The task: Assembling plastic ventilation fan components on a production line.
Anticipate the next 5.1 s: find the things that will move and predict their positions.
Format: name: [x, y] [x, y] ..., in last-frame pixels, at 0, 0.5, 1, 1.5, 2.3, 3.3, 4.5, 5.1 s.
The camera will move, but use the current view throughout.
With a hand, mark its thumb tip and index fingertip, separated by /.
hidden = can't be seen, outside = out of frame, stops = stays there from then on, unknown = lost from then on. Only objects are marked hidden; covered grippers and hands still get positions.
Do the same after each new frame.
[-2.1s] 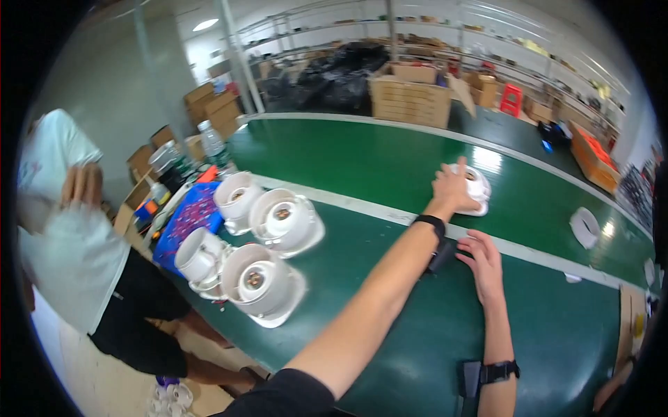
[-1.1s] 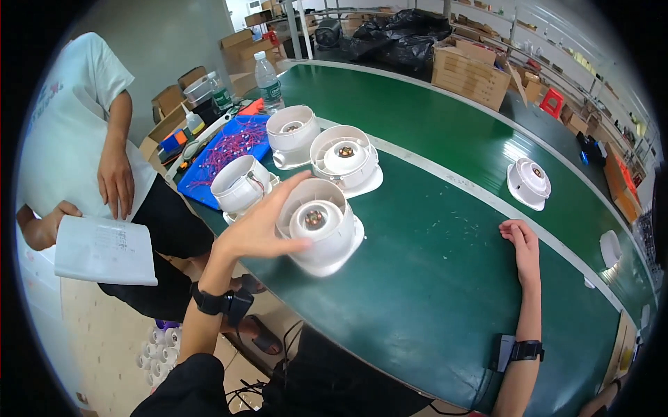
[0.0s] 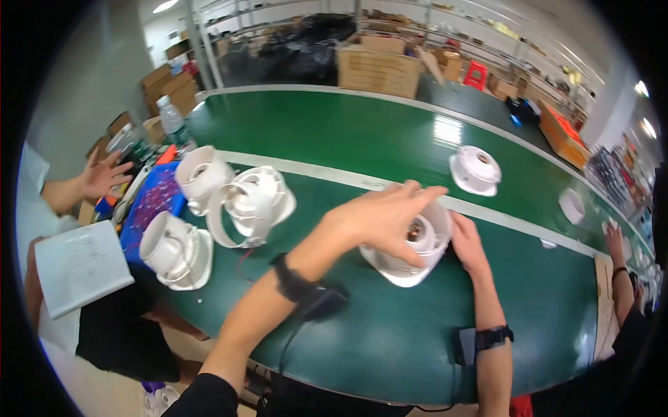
white fan housing with motor: [405, 253] [415, 241] [408, 243] [410, 246] [445, 222] [454, 233] [458, 215] [457, 213]
white plastic ring with wire: [415, 227] [405, 150] [351, 148] [456, 153] stops
left hand: [416, 262]/[438, 188] [418, 185]/[399, 112] [363, 160]/[350, 126] [396, 201]/[387, 193] [446, 224]/[439, 163] [432, 234]/[447, 167] [417, 217]/[416, 210] [418, 211]/[416, 203]
right hand: [447, 219]/[436, 214] [445, 225]/[441, 215] [437, 227]/[431, 220] [439, 230]/[433, 221] [474, 203]/[461, 186] [491, 183]/[460, 184] [495, 188]/[472, 179] [498, 189]/[476, 178]

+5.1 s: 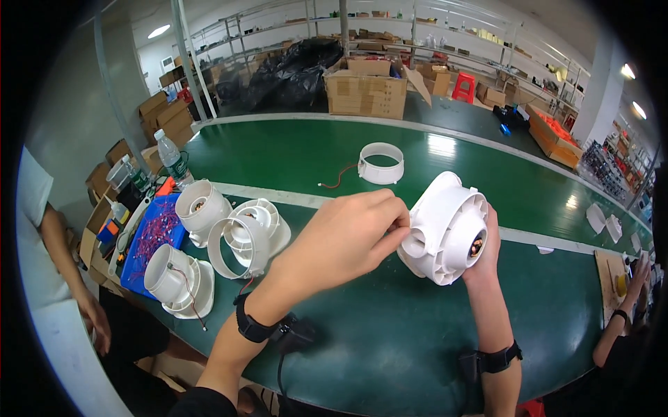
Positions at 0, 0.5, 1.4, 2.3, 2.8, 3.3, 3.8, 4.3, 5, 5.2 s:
white fan housing with motor: [446, 229] [448, 223] [461, 223] [462, 219] [459, 219] [466, 216] [457, 220] [413, 222] [440, 233] [438, 228]
left hand: [402, 235]/[400, 227] [401, 215]/[396, 209] [379, 248]/[370, 245] [416, 214]/[415, 208] [415, 213]/[405, 216] [387, 249]/[380, 248] [433, 260]/[431, 197] [386, 177]/[396, 173] [421, 240]/[432, 194] [421, 229]/[427, 200]
right hand: [485, 201]/[462, 193] [496, 208]/[472, 200] [483, 209]/[466, 196] [508, 211]/[491, 196] [510, 215]/[491, 202] [506, 212]/[492, 202] [499, 212]/[481, 201] [451, 206]/[431, 198] [473, 221]/[451, 210] [480, 214]/[458, 200]

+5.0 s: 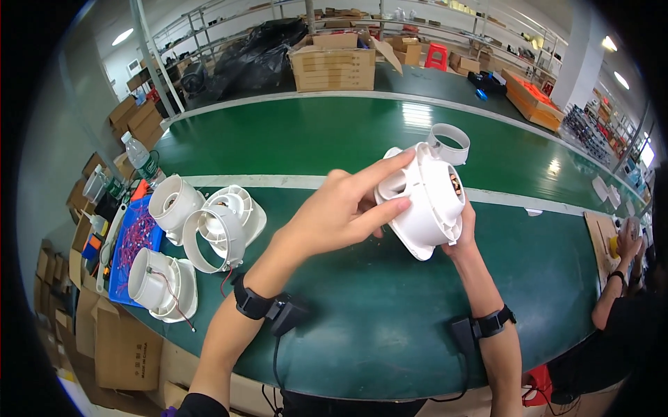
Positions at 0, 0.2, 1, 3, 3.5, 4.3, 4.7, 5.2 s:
white fan housing with motor: [423, 200] [419, 195] [402, 188] [412, 152] stops
white fan housing with motor: [236, 216] [236, 216] [236, 216] [307, 242] [352, 264] stops
white plastic ring with wire: [213, 240] [213, 240] [213, 240] [277, 244] [419, 227] [371, 224] [397, 199] [419, 186]
left hand: [403, 210]/[410, 159] [401, 197]/[404, 165] [358, 199]/[360, 158] [310, 275]/[294, 270] [388, 153]/[385, 188] [378, 176]/[398, 165] [373, 169]/[374, 150] [372, 169]/[374, 160]
right hand: [456, 186]/[432, 177] [463, 178]/[439, 165] [423, 197]/[426, 162] [393, 214]/[386, 212] [470, 171]/[410, 161] [401, 244]/[379, 226] [496, 216]/[432, 220] [495, 162]/[469, 177]

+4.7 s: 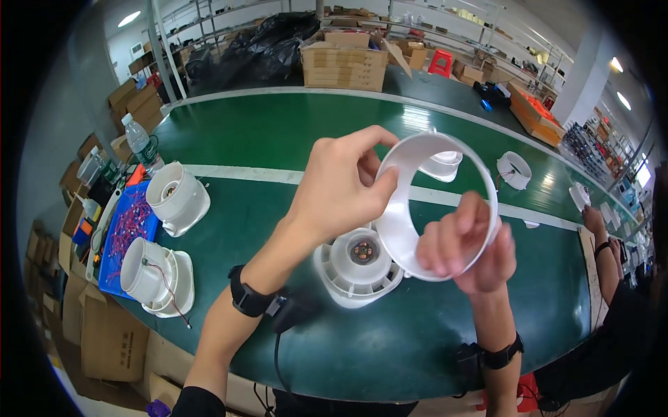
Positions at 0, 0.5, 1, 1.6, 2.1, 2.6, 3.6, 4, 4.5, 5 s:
white fan housing with motor: [359, 264] [359, 264] [359, 264] [359, 264] [359, 264] [359, 264] [396, 236] [396, 186] [300, 142] [305, 126]
white plastic ring with wire: [435, 206] [449, 194] [419, 221] [435, 188] [337, 148] [350, 129] stops
left hand: [396, 173]/[397, 153] [392, 172]/[393, 163] [380, 272]/[430, 203] [391, 223]/[348, 187] [318, 165]/[295, 151] [314, 166]/[306, 143] [390, 275]/[416, 189] [359, 172]/[393, 139] [321, 139]/[295, 115] [344, 161]/[345, 154]
right hand: [516, 228]/[457, 227] [511, 176]/[489, 189] [403, 277]/[407, 271] [430, 232]/[467, 150] [412, 244]/[410, 226] [425, 238]/[420, 227] [439, 191]/[408, 186] [434, 192]/[423, 167] [401, 254]/[395, 225] [405, 253]/[397, 224]

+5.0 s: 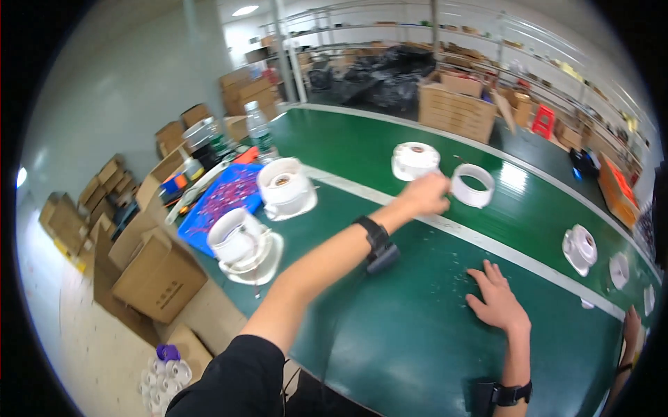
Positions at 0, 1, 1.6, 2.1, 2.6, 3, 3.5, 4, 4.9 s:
white fan housing with motor: hidden [179, 402] [179, 402] [179, 402] [183, 397] [199, 397] [193, 397] [193, 397] [206, 406]
white fan housing with motor: hidden [176, 374] [176, 374] [176, 374] [174, 373] [195, 374] [202, 374] [197, 374] [186, 361]
white plastic ring with wire: hidden [172, 372] [172, 372] [172, 372] [170, 372] [188, 379] [187, 375] [193, 375] [180, 351]
left hand: [443, 203]/[444, 196] [317, 353]/[315, 344] outside outside [198, 403]/[179, 402] [222, 403]/[200, 400] [212, 380]/[207, 378] [201, 384]/[189, 383] [199, 407]/[195, 409]
right hand: [471, 299]/[472, 271] [172, 314]/[206, 277] [154, 334]/[155, 331] [201, 376]/[188, 359] [192, 380]/[177, 361] [215, 374]/[200, 361] [213, 363]/[217, 366] [209, 372]/[212, 367] [194, 346]/[198, 346]

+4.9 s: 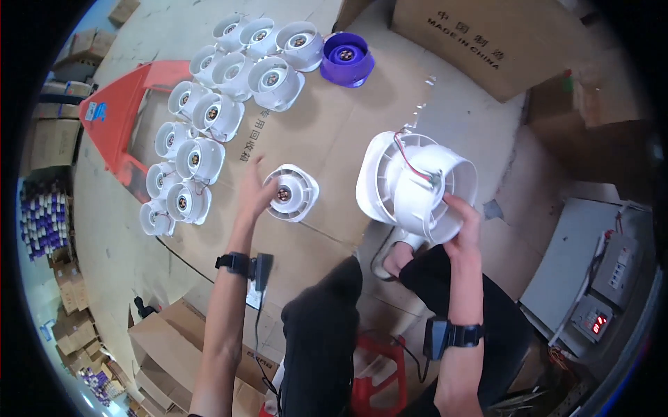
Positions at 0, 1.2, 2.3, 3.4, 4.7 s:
white fan housing with motor: [397, 179] outside hidden hidden hidden
white fan housing with ring: [189, 201] [189, 201] [189, 201] [198, 198] [239, 244]
white fan housing with ring: [199, 161] [199, 161] [199, 161] [203, 157] [288, 205]
right hand: [444, 193]/[435, 179] outside unknown

